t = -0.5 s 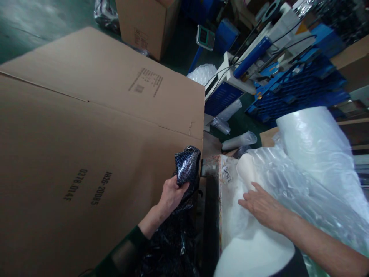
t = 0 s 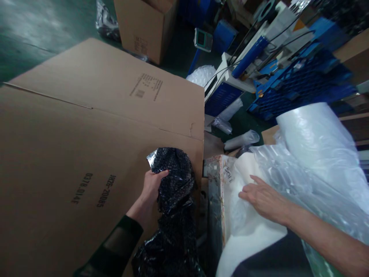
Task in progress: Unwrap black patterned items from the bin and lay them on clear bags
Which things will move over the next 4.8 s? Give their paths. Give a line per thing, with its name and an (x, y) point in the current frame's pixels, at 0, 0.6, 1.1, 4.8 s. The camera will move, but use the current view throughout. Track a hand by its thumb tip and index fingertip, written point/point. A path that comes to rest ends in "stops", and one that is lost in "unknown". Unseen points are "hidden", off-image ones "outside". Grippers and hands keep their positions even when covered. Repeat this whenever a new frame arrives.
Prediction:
black patterned plastic-covered piece: (173, 209) (180, 204) (212, 203) (193, 232)
translucent white wrapping piece: (245, 212) (263, 217) (261, 221) hidden
white cover sheet: (254, 235) (271, 253) (275, 248) hidden
left hand: (171, 171)/(168, 171) (184, 175)/(179, 175) (214, 181)/(210, 178) (178, 206)/(176, 194)
right hand: (253, 196)/(246, 203) (270, 203)/(268, 213) (272, 203)/(268, 212) unknown

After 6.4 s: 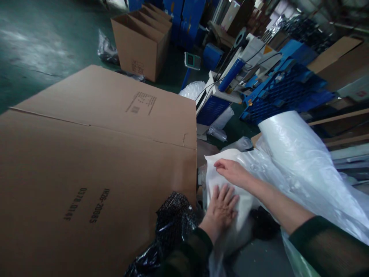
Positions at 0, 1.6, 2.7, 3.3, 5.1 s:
black patterned plastic-covered piece: (172, 229) hidden hidden hidden outside

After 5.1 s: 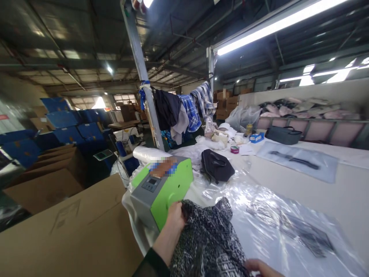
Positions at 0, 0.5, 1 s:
black patterned plastic-covered piece: (208, 242) (238, 230) hidden
left hand: (185, 201)/(186, 202) (198, 204)/(196, 205) (186, 221)/(194, 206)

